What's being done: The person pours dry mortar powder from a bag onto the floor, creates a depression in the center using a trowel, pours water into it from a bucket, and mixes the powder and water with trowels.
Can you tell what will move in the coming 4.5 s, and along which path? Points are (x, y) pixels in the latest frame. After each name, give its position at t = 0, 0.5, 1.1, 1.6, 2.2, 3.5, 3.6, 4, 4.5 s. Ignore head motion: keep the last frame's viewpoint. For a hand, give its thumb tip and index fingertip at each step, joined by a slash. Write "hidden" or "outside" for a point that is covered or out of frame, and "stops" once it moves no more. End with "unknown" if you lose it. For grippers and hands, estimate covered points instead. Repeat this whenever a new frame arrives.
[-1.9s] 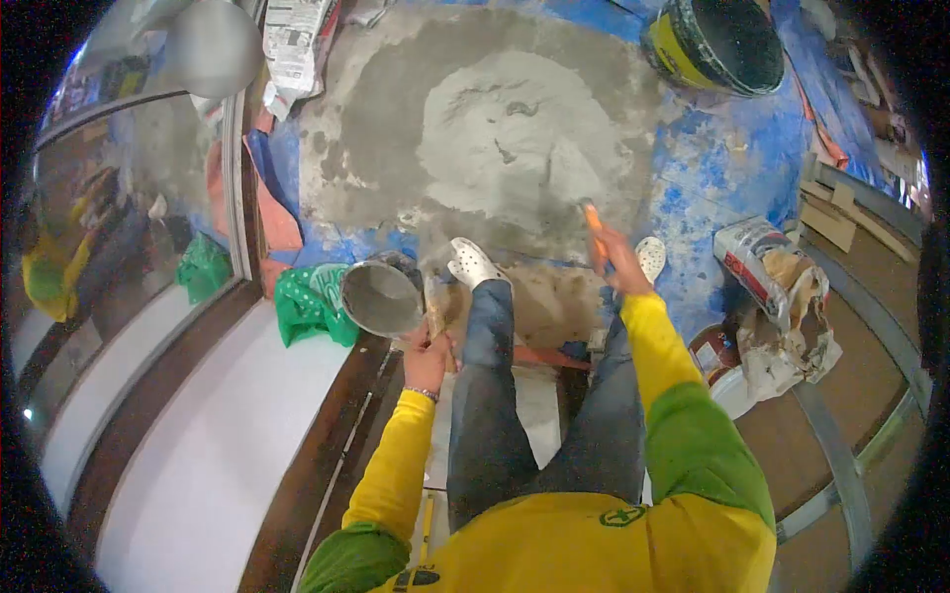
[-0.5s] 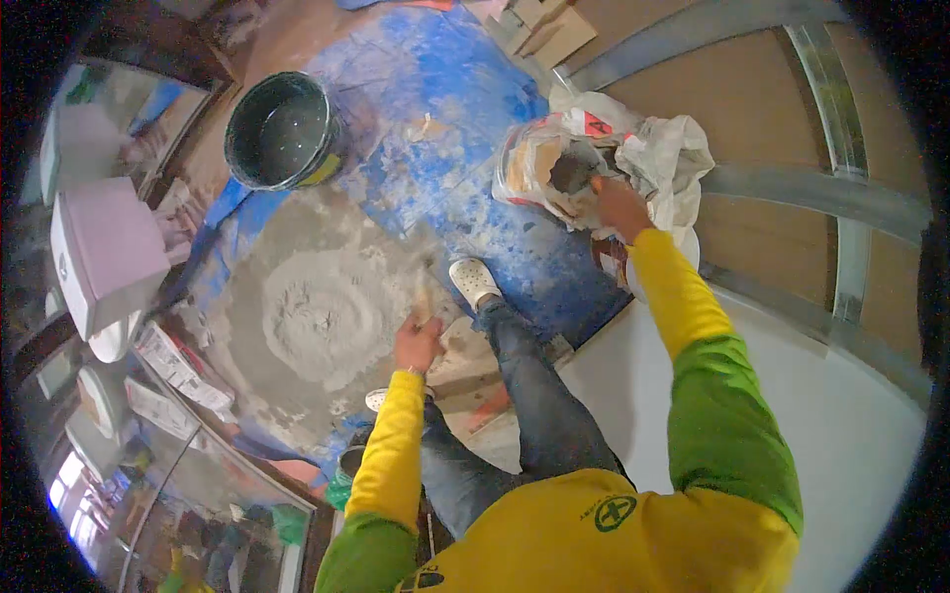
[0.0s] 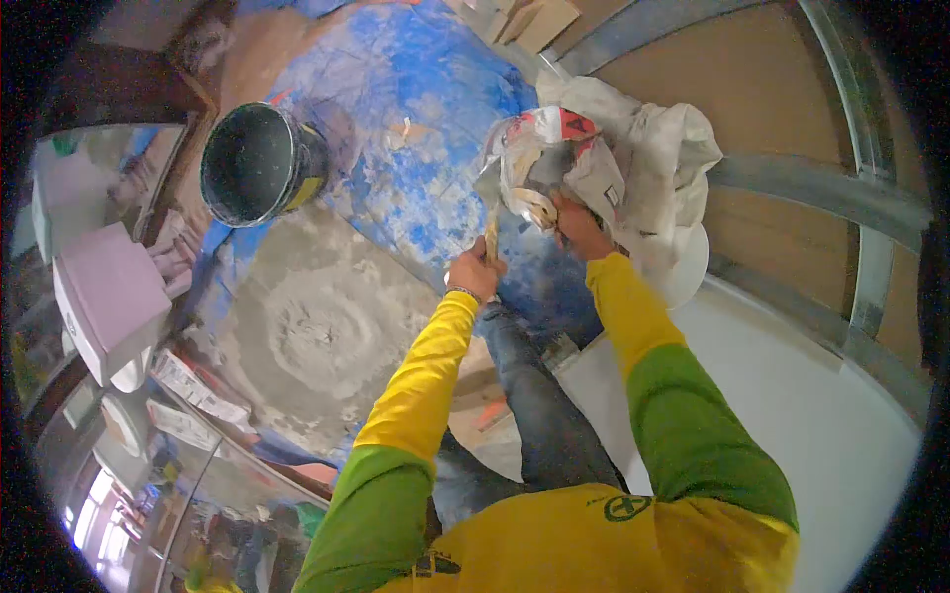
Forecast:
orange-handled trowel: (555, 187) (545, 190) (565, 209) (579, 243) (471, 359) (327, 353) (325, 366) (314, 369) (313, 380)
wooden-handled trowel: (491, 215) (497, 216) (438, 260) (393, 351) (363, 412) (332, 433) (331, 435) (329, 441) (329, 451)
left hand: (500, 262)/(478, 234) (506, 268)/(490, 241) (457, 321)/(440, 297) (415, 391)/(403, 376) (388, 437)/(388, 429) (339, 432)/(341, 428) (339, 434)/(341, 429) (339, 440)/(341, 434) (338, 449)/(341, 443)
right hand: (548, 204)/(545, 211) (547, 202)/(535, 196) (577, 235)/(569, 220) (601, 271)/(591, 269) (503, 408)/(499, 374) (342, 364)/(350, 358) (333, 370)/(344, 373) (321, 368)/(328, 377) (317, 379)/(332, 382)

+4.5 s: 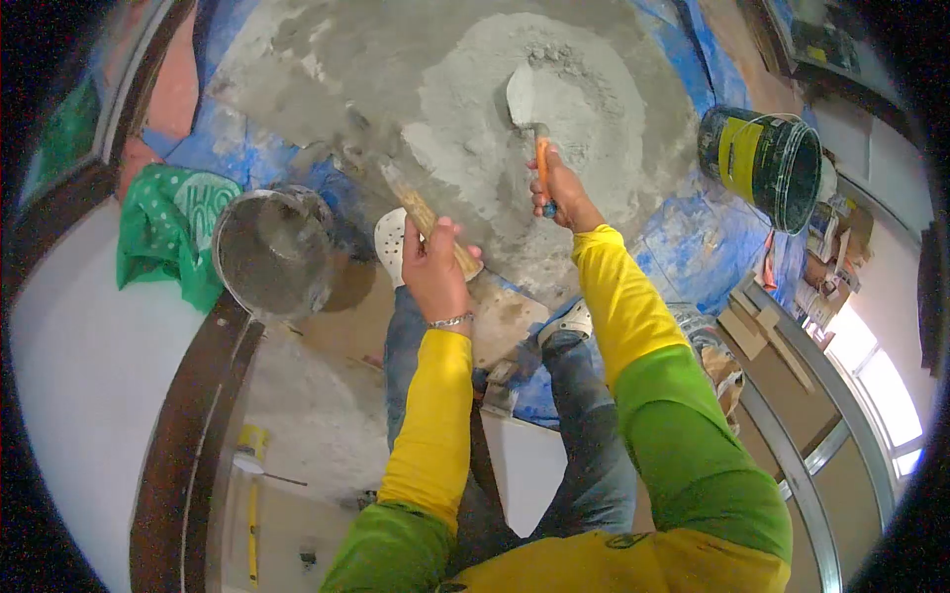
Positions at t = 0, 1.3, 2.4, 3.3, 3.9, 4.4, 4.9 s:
orange-handled trowel: (536, 127) (641, 165) (561, 82) (621, 214) (544, 208) (597, 149) (591, 154)
wooden-handled trowel: (392, 175) (383, 178) (386, 175) (392, 163) (390, 184) (446, 117) (550, 194)
left hand: (444, 221)/(433, 211) (432, 217)/(428, 211) (435, 214)/(430, 211) (439, 204)/(436, 199) (412, 193)/(415, 190) (475, 200)/(438, 169) (527, 243)/(522, 213)
right hand: (552, 146)/(529, 166) (656, 169)/(687, 160) (589, 92)/(594, 83) (623, 234)/(626, 264) (563, 236)/(559, 253) (595, 188)/(607, 177) (628, 188)/(627, 210)

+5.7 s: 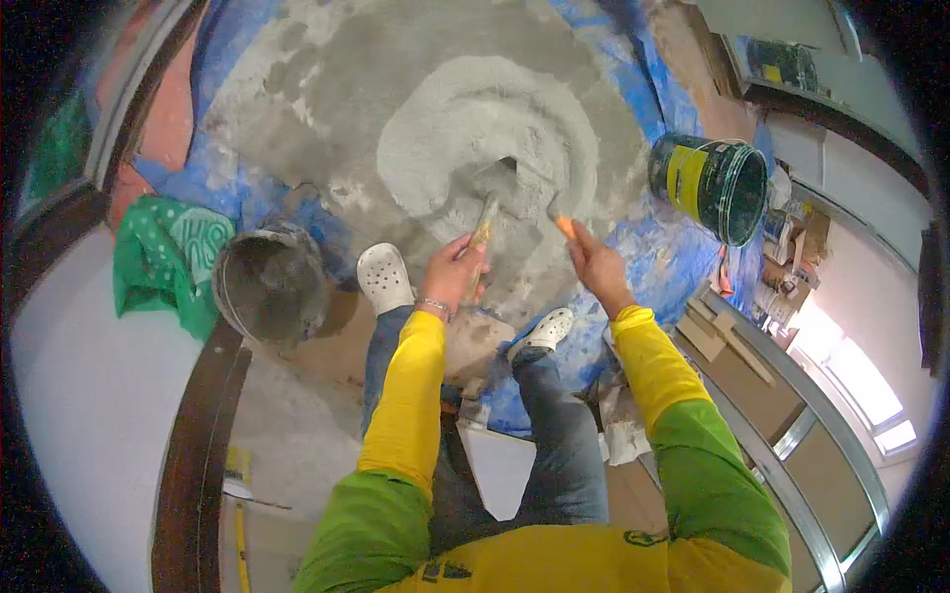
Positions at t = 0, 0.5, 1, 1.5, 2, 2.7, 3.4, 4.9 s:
orange-handled trowel: (548, 203) (570, 207) (598, 191) (592, 213) (604, 235) (602, 264) (560, 221) (507, 257)
wooden-handled trowel: (487, 213) (521, 232) (503, 204) (523, 243) (524, 249) (566, 262) (476, 295) (481, 243)
left hand: (485, 246)/(476, 235) (504, 274)/(505, 242) (497, 253)/(495, 222) (503, 307)/(515, 276) (554, 301)/(542, 301) (593, 311)/(580, 313) (511, 328)/(499, 330) (525, 288)/(505, 270)
right hand: (569, 246)/(573, 220) (609, 263)/(588, 229) (636, 253)/(625, 220) (615, 252)/(611, 229) (611, 278)/(604, 266) (613, 306)/(612, 290) (592, 240)/(586, 223) (700, 231)/(693, 221)

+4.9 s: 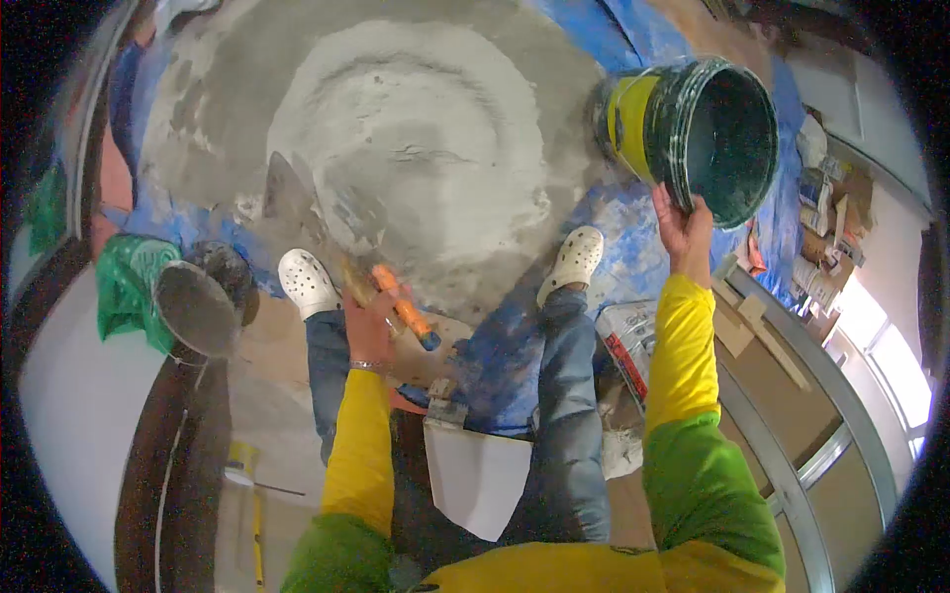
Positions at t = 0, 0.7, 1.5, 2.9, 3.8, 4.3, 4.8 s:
orange-handled trowel: (368, 261) (358, 235) (337, 248) (300, 254) (291, 258) stops
wooden-handled trowel: (330, 249) (324, 236) (288, 226) (262, 255) (253, 259) stops
dark green bucket with yellow label: (692, 136) (666, 133) (655, 134) (552, 142) (547, 140) (543, 138) (539, 135)
left hand: (392, 297)/(372, 275) (384, 263)/(364, 249) (365, 267)/(346, 259) (329, 283)/(305, 270) (320, 285)/(300, 271) stops
right hand: (688, 193)/(677, 178) (772, 168)/(770, 176) (743, 128)/(742, 118) (656, 132)/(661, 82) (640, 127)/(648, 74) (633, 121)/(645, 72) (627, 114)/(639, 68)

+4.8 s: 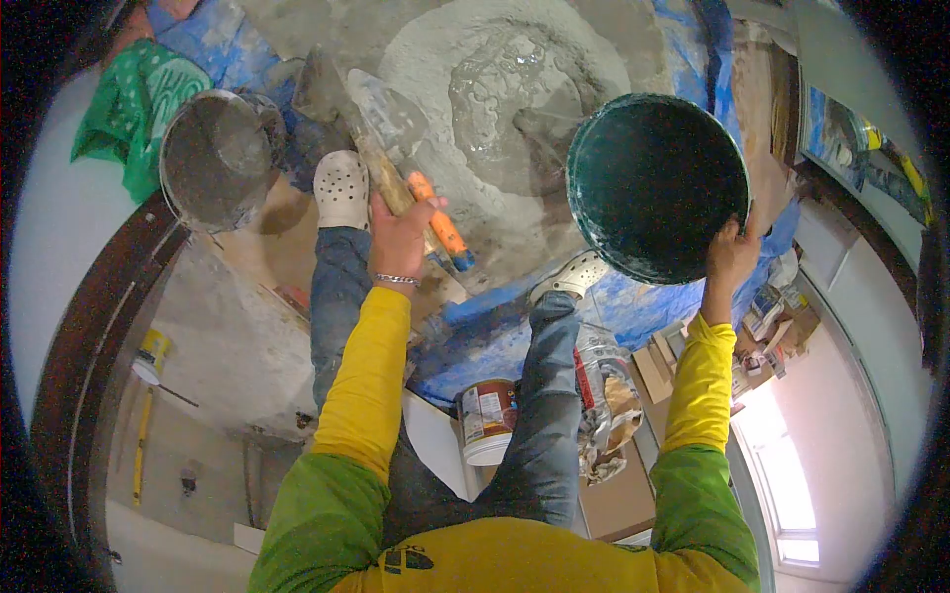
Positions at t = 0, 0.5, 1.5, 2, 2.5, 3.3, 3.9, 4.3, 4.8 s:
orange-handled trowel: (407, 159) (407, 158) (407, 158) (408, 160) (423, 158) (515, 183) (591, 213) (567, 180) (595, 191)
wooden-handled trowel: (359, 138) (360, 137) (360, 137) (361, 137) (382, 134) (488, 166) (491, 169) (478, 166) (546, 219)
dark green bucket with yellow label: (658, 187) (656, 186) (654, 186) (661, 190) (715, 211) (725, 176) stops
left hand: (431, 200)/(406, 177) (430, 201)/(405, 179) (433, 199)/(406, 177) (434, 199)/(405, 175) (452, 201)/(423, 175) (522, 237)/(501, 215) (510, 250)/(498, 232) (494, 234)/(479, 225) (517, 251)/(504, 231)
right hand: (734, 220)/(756, 201) (733, 219)/(755, 200) (731, 215)/(751, 197) (736, 220)/(755, 201) (782, 219)/(786, 213) (706, 210)/(710, 193) (587, 245)/(594, 237) (561, 207)/(568, 193) (601, 236)/(594, 234)

